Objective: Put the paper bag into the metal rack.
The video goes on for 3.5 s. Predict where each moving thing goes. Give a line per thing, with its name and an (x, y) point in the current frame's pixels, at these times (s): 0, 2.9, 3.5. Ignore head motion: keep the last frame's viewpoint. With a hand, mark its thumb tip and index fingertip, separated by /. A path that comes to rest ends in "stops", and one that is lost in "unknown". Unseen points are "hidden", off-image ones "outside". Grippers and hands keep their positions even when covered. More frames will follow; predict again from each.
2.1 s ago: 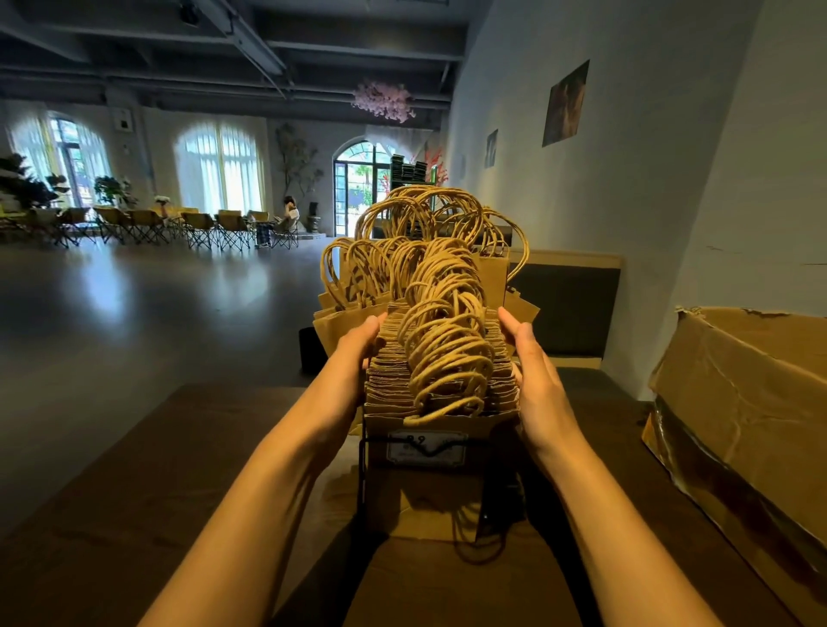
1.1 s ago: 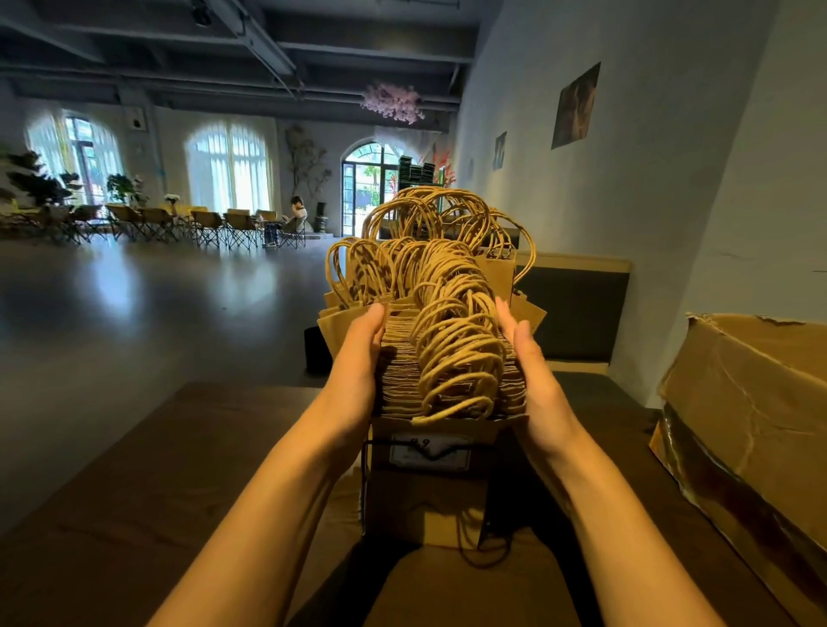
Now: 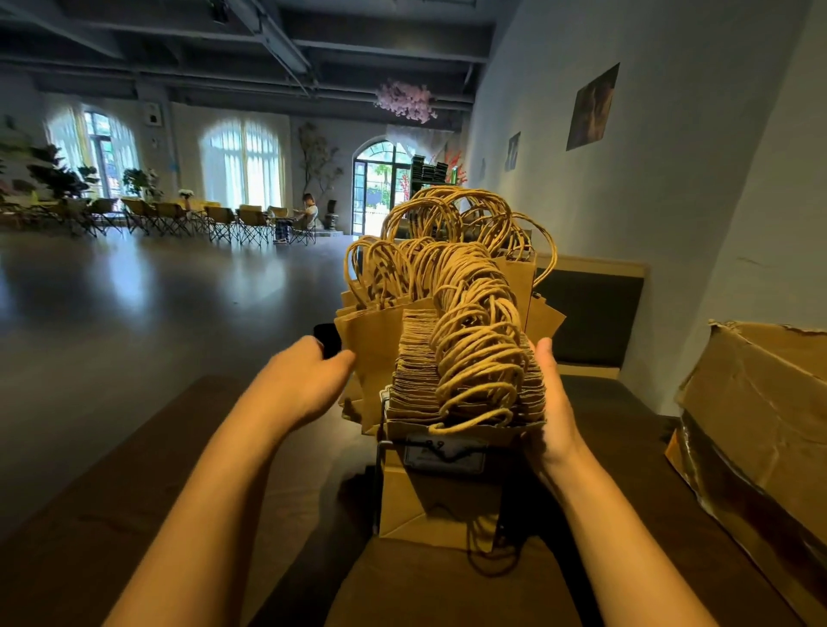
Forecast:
left hand: (354, 350)/(339, 376) (392, 306)/(392, 314) (392, 300)/(437, 344)
right hand: (534, 334)/(488, 331) (522, 307)/(498, 293) (521, 290)/(492, 317)

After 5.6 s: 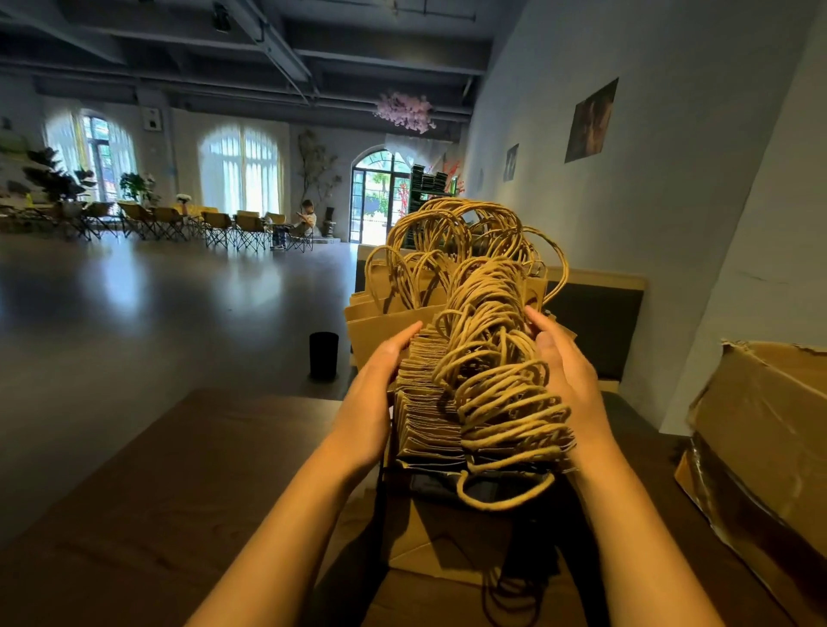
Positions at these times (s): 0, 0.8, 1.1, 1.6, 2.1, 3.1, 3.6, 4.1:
left hand: (401, 337)/(420, 320) (406, 324)/(437, 321) (415, 330)/(451, 347) (409, 327)/(441, 340) (356, 351)/(349, 314) (387, 361)/(391, 316) (399, 369)/(398, 331) (401, 372)/(392, 339)
right hand: (545, 323)/(524, 301) (551, 315)/(511, 312) (542, 314)/(516, 307) (545, 317)/(515, 315) (549, 325)/(531, 316) (529, 369)/(513, 363) (532, 392)/(524, 371) (549, 387)/(550, 370)

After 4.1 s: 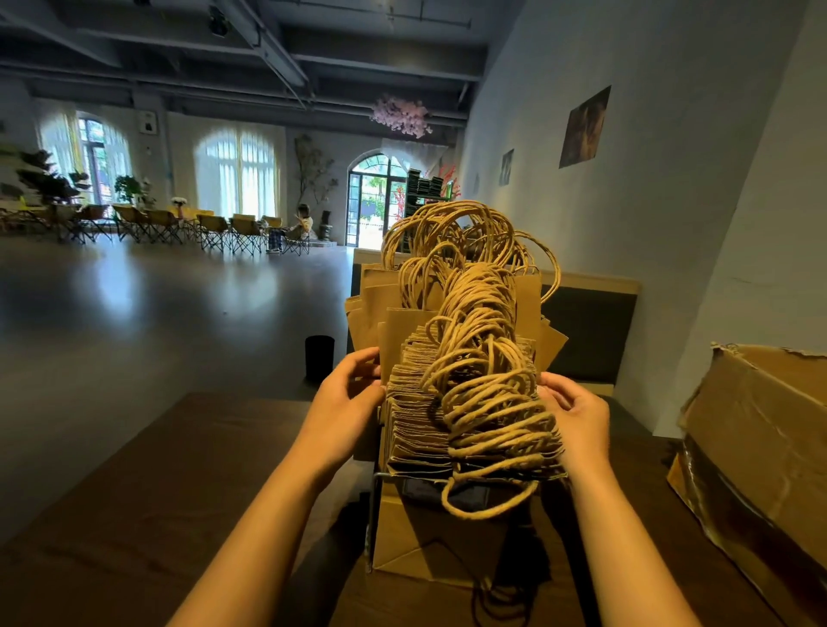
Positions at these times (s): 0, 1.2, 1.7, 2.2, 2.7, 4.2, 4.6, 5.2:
left hand: (391, 376)/(382, 344) (387, 349)/(424, 370) (389, 332)/(408, 322) (398, 334)/(413, 326) (407, 343)/(407, 314) unknown
right hand: (539, 391)/(539, 374) (516, 338)/(497, 330) (537, 347)/(529, 320) (540, 359)/(541, 328) (537, 338)/(509, 336) unknown

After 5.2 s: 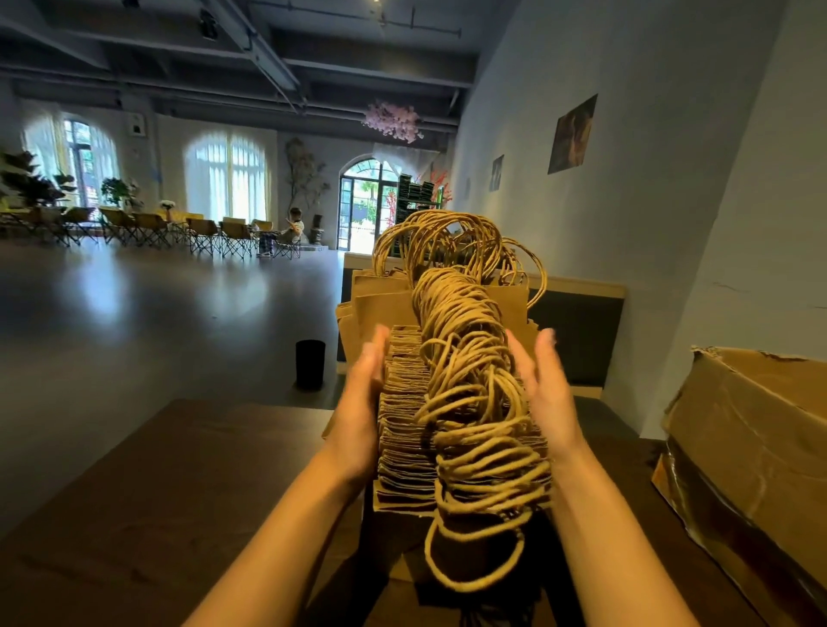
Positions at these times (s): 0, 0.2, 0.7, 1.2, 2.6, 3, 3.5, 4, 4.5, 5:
left hand: (378, 339)/(408, 330) (369, 319)/(387, 319) (380, 333)/(379, 326) (359, 357)/(364, 350) (354, 382)/(355, 370) (338, 416)/(336, 413) (346, 426)/(342, 425) (348, 415)/(347, 423) (354, 415)/(356, 420) (350, 420)/(344, 414)
right hand: (552, 315)/(506, 322) (557, 325)/(508, 326) (526, 318)/(474, 315) (490, 334)/(482, 314) (522, 398)/(525, 381) (512, 440)/(516, 446) (523, 433)/(516, 449) (505, 428)/(502, 429) (512, 420)/(511, 415) (523, 428)/(522, 407)

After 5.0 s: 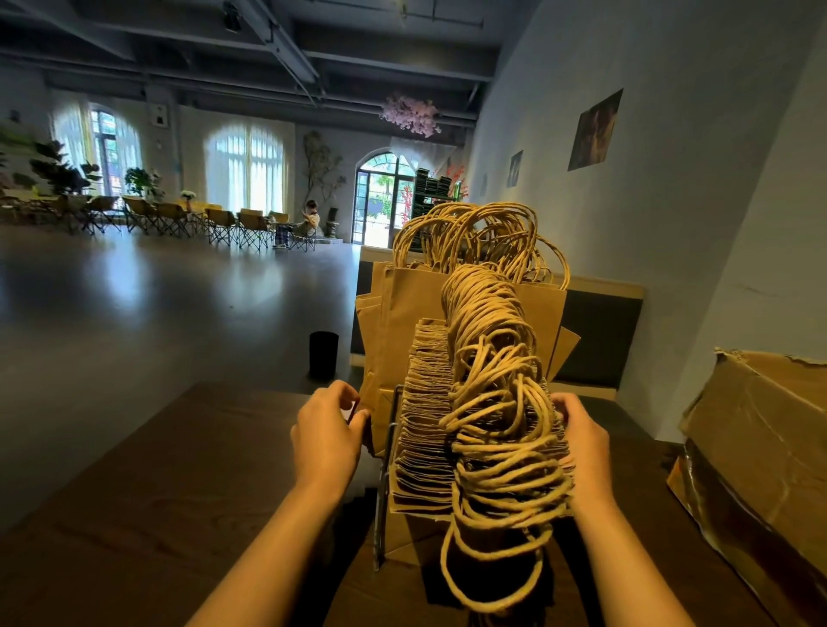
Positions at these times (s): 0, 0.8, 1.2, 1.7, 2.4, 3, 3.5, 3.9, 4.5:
left hand: (368, 408)/(361, 403) (361, 411)/(370, 412) (359, 416)/(369, 415) (365, 417)/(373, 416) (367, 413)/(373, 400) (354, 412)/(356, 400) (360, 420)/(368, 416) (357, 418)/(368, 412) (351, 415)/(359, 406)
right hand: (538, 424)/(538, 403) (541, 430)/(536, 417) (534, 436)/(522, 432) (538, 438)/(528, 439) (538, 426)/(530, 431) (533, 432)/(526, 423) (538, 441)/(529, 449) (543, 438)/(529, 442) (540, 437)/(527, 432)

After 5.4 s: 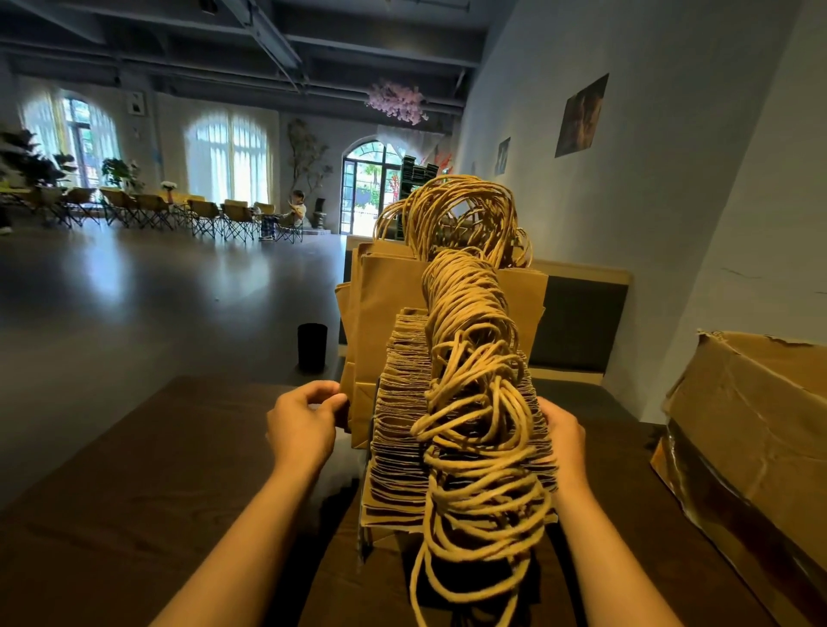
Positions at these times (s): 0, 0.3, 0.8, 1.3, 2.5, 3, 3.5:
left hand: (339, 392)/(345, 390) (340, 389)/(344, 381) (347, 386)/(358, 366) (361, 378)/(359, 351) (338, 405)/(346, 402) (327, 395)/(332, 388) (345, 384)/(361, 371)

